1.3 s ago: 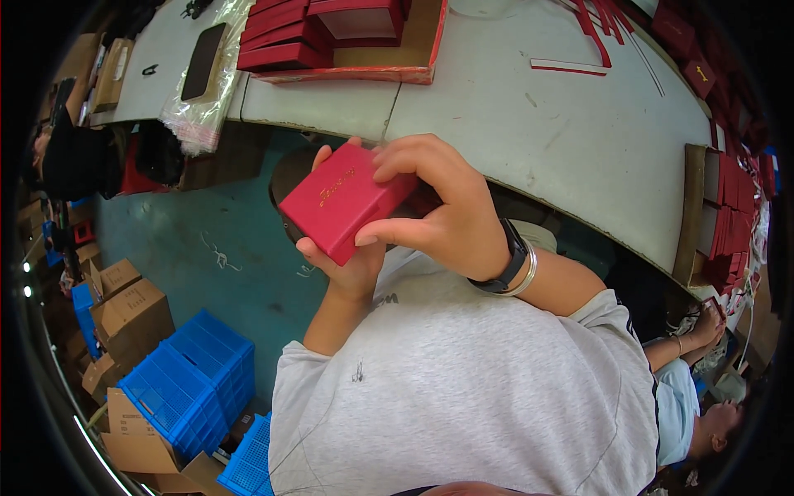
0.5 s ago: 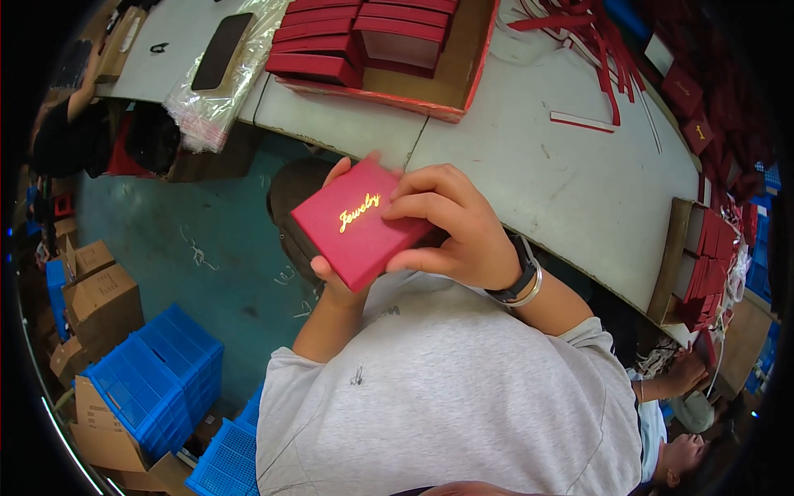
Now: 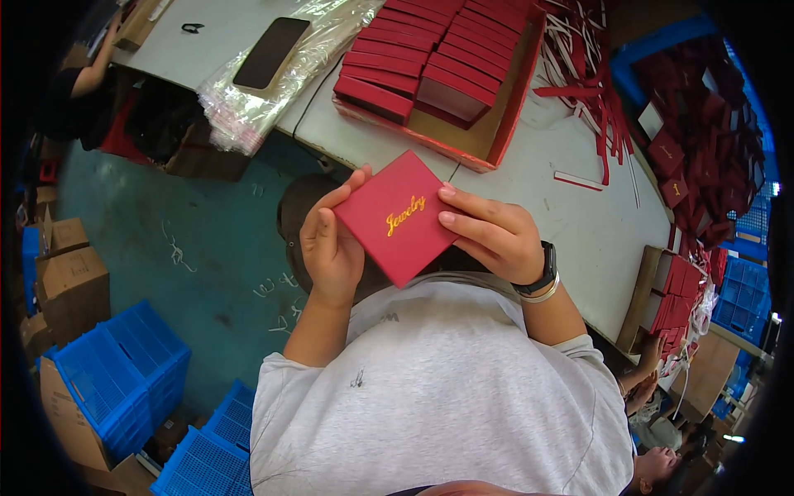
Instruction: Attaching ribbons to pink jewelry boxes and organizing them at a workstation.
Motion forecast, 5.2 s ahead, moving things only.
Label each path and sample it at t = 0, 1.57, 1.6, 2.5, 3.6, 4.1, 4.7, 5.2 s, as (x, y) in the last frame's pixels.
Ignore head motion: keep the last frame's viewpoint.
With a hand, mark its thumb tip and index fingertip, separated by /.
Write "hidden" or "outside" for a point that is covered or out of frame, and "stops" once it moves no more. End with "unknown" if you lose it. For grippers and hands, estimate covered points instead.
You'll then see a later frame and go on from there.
pink jewelry box lid: (399, 217) (445, 112) (446, 112) (445, 105) stops
pink jewelry box lid: hidden hidden hidden hidden (572, 182) (426, 248) (383, 245) (422, 264)
red adhesive ribbon strip: (602, 186) (602, 186) (602, 186) (602, 186) (602, 186) (602, 174) (585, 199) (519, 268)
left hand: (316, 212)/(340, 183) (426, 189)/(423, 159) (428, 174)/(422, 144) (414, 110)/(417, 107) (532, 256)/(539, 222) (421, 267)/(421, 231) (398, 269)/(376, 236) (430, 279)/(435, 267)
right hand: (452, 242)/(443, 217) (468, 128)/(489, 108) (469, 128)/(488, 108) (520, 110)/(538, 94) (598, 225)/(578, 208) (574, 186)/(580, 170) (540, 212)/(546, 201) (457, 290)/(472, 281)

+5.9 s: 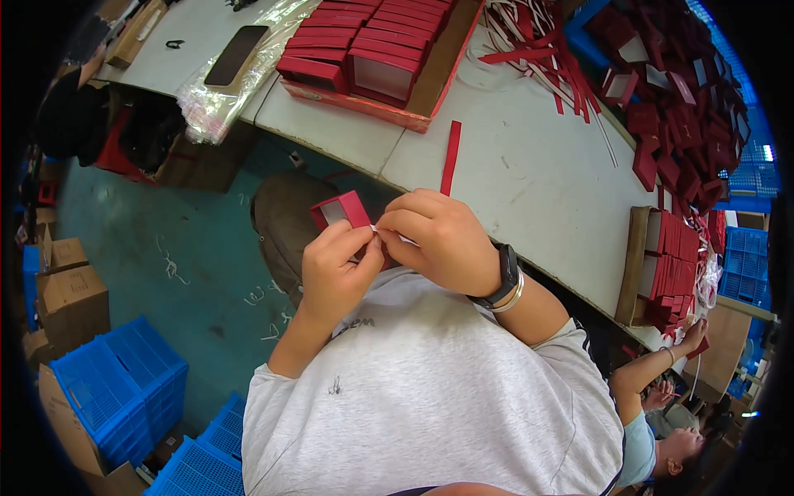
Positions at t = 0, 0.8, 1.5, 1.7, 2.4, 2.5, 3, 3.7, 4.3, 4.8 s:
pink jewelry box lid: (344, 216) (209, 225) (234, 195) (254, 173) (314, 167) (326, 183) (318, 198) (303, 183) (272, 183) (264, 181)
red adhesive ribbon strip: (444, 195) (291, 265) (291, 242) (379, 286) (369, 226) (362, 223) (374, 223) (380, 214) (369, 212) (369, 210)
left hand: (374, 240)/(374, 232) (181, 217)/(187, 207) (242, 269)/(251, 230) (275, 306)/(322, 280) (305, 210)/(298, 167) (318, 212)/(311, 164) (316, 233)/(326, 202) (332, 218)/(320, 207) (286, 222)/(264, 210) (269, 223)/(247, 209)
right hand: (390, 239)/(387, 228) (715, 369)/(712, 368) (475, 271)/(464, 264) (383, 221)/(346, 246) (382, 253)/(389, 252) (374, 241)/(387, 247) (371, 231)/(384, 237) (369, 232)/(376, 222) (371, 231)/(373, 214) (377, 226)/(390, 227)

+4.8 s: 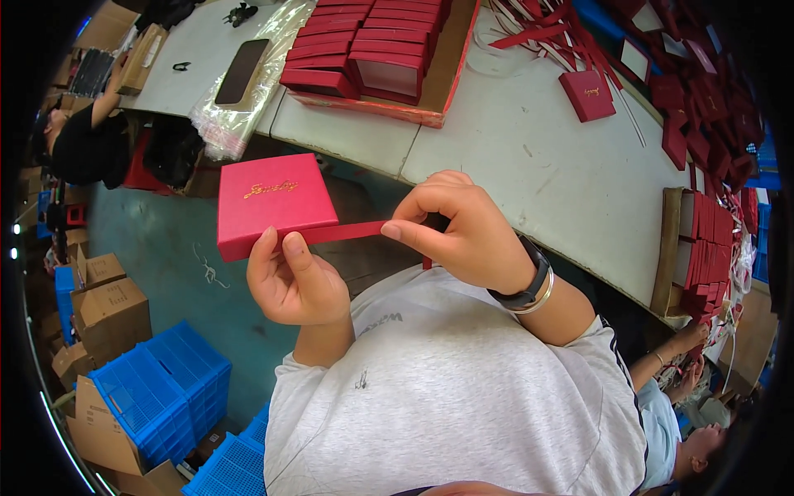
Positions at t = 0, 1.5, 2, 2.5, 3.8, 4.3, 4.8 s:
pink jewelry box lid: (275, 202) (267, 190) (299, 191) (333, 201) (284, 238) (212, 252) (247, 218)
red adhesive ribbon strip: (370, 228) (341, 192) (365, 175) (399, 207) (372, 240) (337, 235) (349, 202)
left hand: (285, 241)/(262, 230) (219, 236)/(212, 211) (235, 228)/(232, 200) (260, 215)/(261, 193) (355, 249)/(193, 275) (230, 282)/(159, 250) (218, 257)/(209, 197)
right hand: (389, 235)/(405, 234) (399, 174)/(395, 165) (397, 161)/(402, 153) (401, 191)/(401, 196) (393, 246)/(362, 201) (438, 203)/(439, 199) (448, 167)/(456, 171)

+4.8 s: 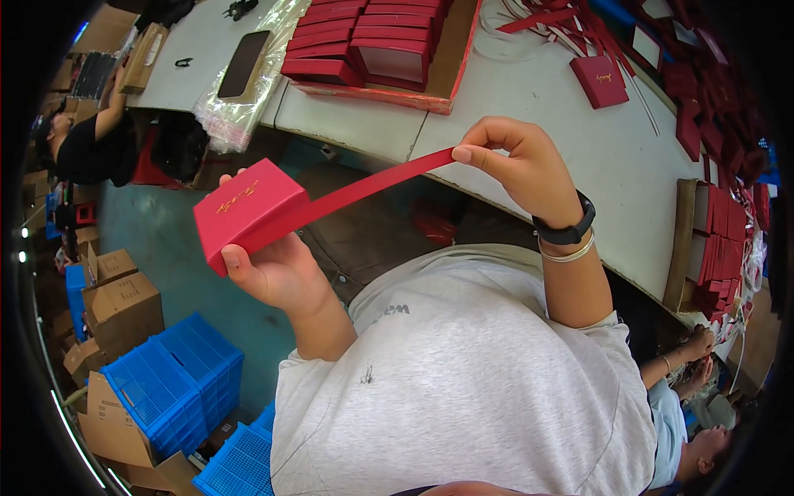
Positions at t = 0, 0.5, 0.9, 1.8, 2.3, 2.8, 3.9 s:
pink jewelry box lid: (251, 211) (268, 198) (318, 193) (319, 193) (352, 197) (352, 212) (376, 195)
red adhesive ribbon strip: (354, 192) (363, 188) (366, 204) (363, 206) (374, 221) (362, 264) (397, 245)
left hand: (221, 251)/(213, 190) (214, 243)/(235, 174) (237, 211)/(309, 143) (240, 215)/(307, 142) (266, 194)/(348, 137) (288, 192)/(352, 148) (294, 230)/(318, 154)
right hand: (457, 155)/(465, 159) (447, 150)/(453, 154) (433, 160)/(436, 161) unknown

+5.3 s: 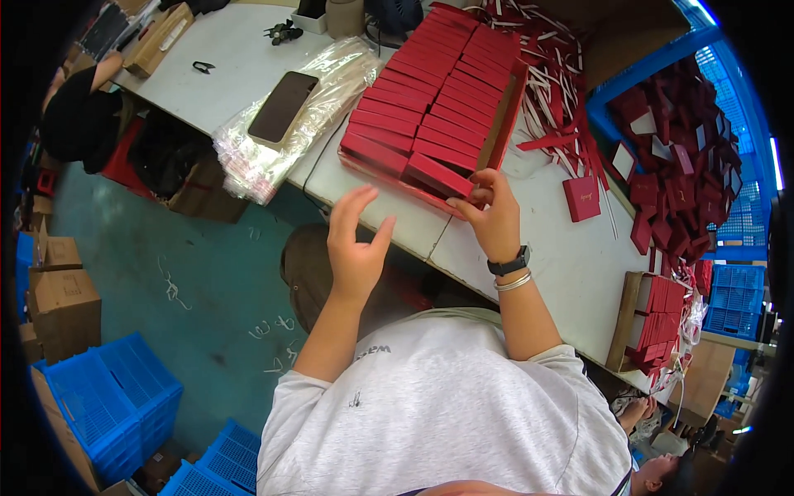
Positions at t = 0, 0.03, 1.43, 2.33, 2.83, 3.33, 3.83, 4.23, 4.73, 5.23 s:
pink jewelry box lid: (582, 197) (582, 197) (583, 199) (550, 233) (518, 251) (502, 243) (481, 299) (473, 322) (467, 292) (462, 282)
red adhesive ribbon strip: hidden hidden hidden hidden hidden (592, 173) (570, 177) (620, 225) (532, 234) (534, 224)
left hand: (386, 220)/(375, 197) (389, 215)/(376, 189) (398, 162)/(407, 162) (417, 209)/(412, 186) (459, 254)/(445, 238) (485, 274)/(477, 232) (475, 285)/(483, 273) (475, 310)/(476, 310) (464, 329)/(466, 315) (433, 304)/(416, 271)
right hand: (458, 201)/(477, 180) (457, 201)/(480, 180) (564, 211)/(595, 200) (578, 249)/(556, 223) (535, 280)/(522, 241) (542, 234)/(560, 207) (571, 199)/(573, 199) (613, 252)/(615, 245) (497, 290)/(494, 267) (488, 279)/(500, 246)

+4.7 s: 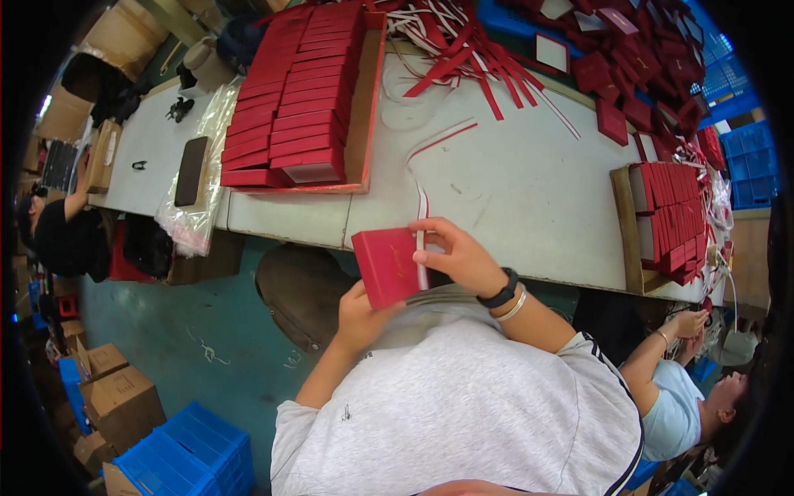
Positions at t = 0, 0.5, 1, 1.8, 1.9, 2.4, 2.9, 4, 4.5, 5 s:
pink jewelry box lid: (388, 265) (374, 257) (355, 244) (335, 263) (334, 263) (332, 267) (344, 270) (320, 263) (178, 323) (178, 309)
red adhesive ribbon strip: (414, 177) (411, 166) (414, 207) (407, 227) (407, 227) (404, 257) (426, 261) (395, 269) (251, 314) (230, 379)
white backing strip: hidden hidden hidden hidden hidden hidden hidden (457, 239) (642, 286) hidden
left hand: (404, 304)/(399, 288) (350, 290)/(327, 263) (381, 288)/(373, 272) (366, 300)/(354, 291) (369, 300)/(354, 296) (366, 296)/(356, 293) (372, 304)/(362, 303) (334, 292)/(328, 292) (182, 341)/(179, 335) (249, 376)/(229, 363)
right hand: (416, 252)/(411, 229) (405, 244)/(406, 204) (394, 245)/(399, 203) (385, 269)/(396, 260) (384, 272)/(395, 262) (385, 311)/(372, 301) (389, 306)/(375, 295) (507, 212)/(502, 220) (703, 275)/(699, 272) (406, 327)/(376, 301)

